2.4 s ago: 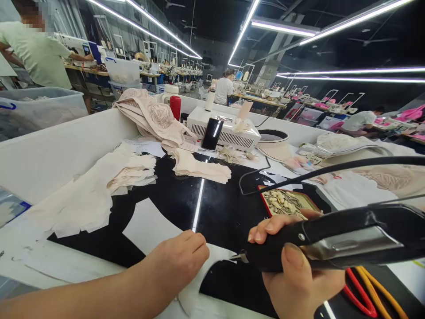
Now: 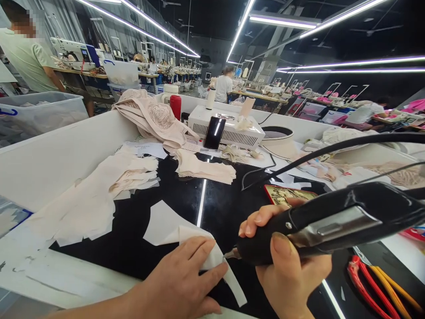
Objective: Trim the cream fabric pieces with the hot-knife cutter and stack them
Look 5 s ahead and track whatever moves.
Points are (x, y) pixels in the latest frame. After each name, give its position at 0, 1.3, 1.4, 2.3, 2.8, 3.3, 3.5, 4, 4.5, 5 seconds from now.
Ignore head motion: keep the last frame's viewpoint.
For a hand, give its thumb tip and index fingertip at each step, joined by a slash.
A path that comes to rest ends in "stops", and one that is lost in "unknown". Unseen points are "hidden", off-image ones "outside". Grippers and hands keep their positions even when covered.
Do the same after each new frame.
black hot-knife cutter: (319, 226) (286, 206) (294, 202) (343, 227) (395, 245) (409, 258) (416, 259) (417, 261) stops
cream fabric piece: (186, 241) (187, 235) (186, 233) (221, 254) (226, 264) (219, 259) (220, 260) stops
left hand: (222, 317)/(225, 264) (221, 297)/(224, 259) (204, 263)/(215, 250) (205, 251)/(213, 261) (216, 258)/(235, 273) (250, 279)/(251, 281) (243, 274)/(248, 273) (238, 269)/(243, 268) (236, 268)/(242, 265) (234, 269)/(240, 263)
right hand: (269, 224)/(288, 203) (254, 203)/(270, 189) (257, 203)/(274, 188) (296, 225)/(309, 216) (350, 247)/(351, 218) (343, 258)/(348, 227) (347, 260)/(348, 227) (351, 265)/(348, 228) (347, 262)/(346, 228) (350, 267)/(348, 231)

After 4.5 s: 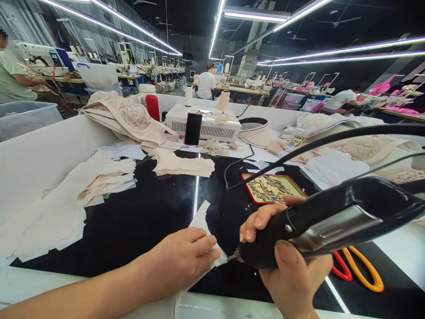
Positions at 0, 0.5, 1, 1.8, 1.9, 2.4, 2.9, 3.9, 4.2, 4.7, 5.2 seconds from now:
black hot-knife cutter: (325, 222) (324, 222) (323, 224) (294, 204) (291, 203) (287, 196) (280, 195) (278, 195) (275, 194) (279, 197) (279, 200)
cream fabric piece: (197, 253) (197, 254) (199, 253) (201, 253) (201, 252) (203, 253) (202, 253) (202, 253) (201, 252) (187, 266) (186, 265)
left hand: (212, 256)/(217, 253) (210, 257)/(217, 251) (213, 274)/(219, 256) (215, 277)/(221, 258) (215, 276)/(221, 258) (215, 279)/(223, 260) (214, 281)/(224, 260) (214, 280)/(224, 259) (213, 278)/(223, 255) (200, 232)/(206, 236) (196, 238)/(204, 236)
right hand: (276, 232)/(284, 202) (278, 235)/(285, 204) (274, 235)/(282, 204) (257, 212)/(270, 187) (255, 211)/(269, 187) (251, 201)/(266, 181) (245, 199)/(261, 180) (244, 201)/(259, 182) (240, 199)/(256, 181) (241, 204)/(257, 185) (240, 206)/(257, 185)

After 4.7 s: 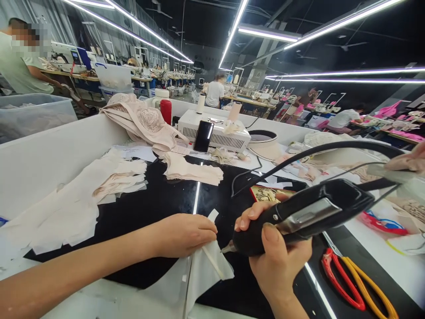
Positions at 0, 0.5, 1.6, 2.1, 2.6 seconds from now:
black hot-knife cutter: (302, 216) (304, 218) (294, 209) (281, 200) (271, 194)
left hand: (208, 241)/(213, 245) (204, 246)/(211, 245) (207, 258)/(212, 249) stops
right hand: (262, 218)/(277, 200) (261, 221)/(277, 201) (259, 209)/(273, 194) (250, 201)/(265, 187) (240, 194)/(257, 184)

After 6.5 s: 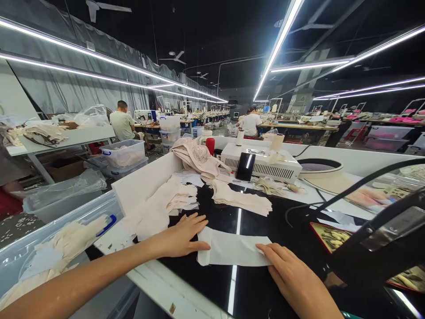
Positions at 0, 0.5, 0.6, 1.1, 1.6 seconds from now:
cream fabric piece: (232, 249) (221, 247) (222, 247) (233, 230) (238, 186)
left hand: (210, 252)/(210, 223) (208, 291)/(212, 277) (209, 283)/(214, 273) (211, 227)/(211, 230) (224, 183)/(221, 185)
right hand: (274, 259)/(255, 247) (259, 240)/(247, 238) (257, 239)/(247, 237) (256, 219)/(249, 220) (259, 189)/(258, 188)

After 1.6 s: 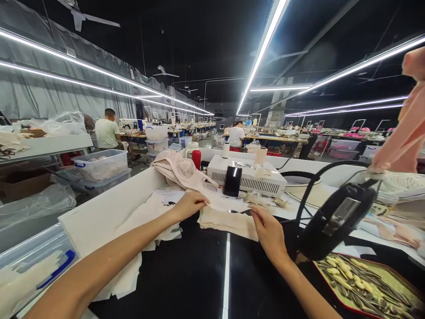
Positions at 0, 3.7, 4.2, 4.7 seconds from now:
cream fabric piece: (226, 204) (228, 219) stops

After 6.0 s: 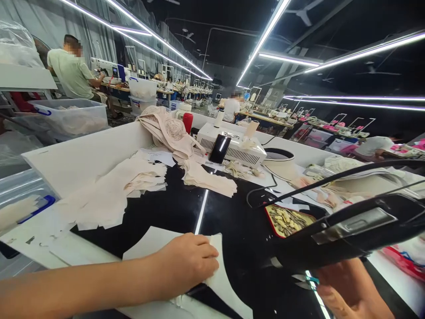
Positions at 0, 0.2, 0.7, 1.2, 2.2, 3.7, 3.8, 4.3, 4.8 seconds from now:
black hot-knife cutter: (352, 230) (351, 227) (281, 195) (277, 193) (280, 193) (284, 196) stops
cream fabric piece: (186, 263) (186, 265) (182, 261) (177, 259) (171, 260) stops
left hand: (204, 265)/(204, 274) (209, 269)/(207, 280) (213, 266)/(215, 273) (218, 268)/(219, 274) (219, 265)/(221, 266) (220, 262)/(222, 264) (219, 262)/(222, 264) (217, 258)/(220, 265) (218, 262)/(220, 265)
right hand: (313, 274)/(313, 244) (318, 232)/(329, 208) (260, 193)/(277, 179) (262, 196)/(273, 179) (260, 200)/(269, 183) (261, 199)/(272, 188) (263, 200)/(272, 187) (260, 200)/(270, 188) (258, 200)/(272, 187)

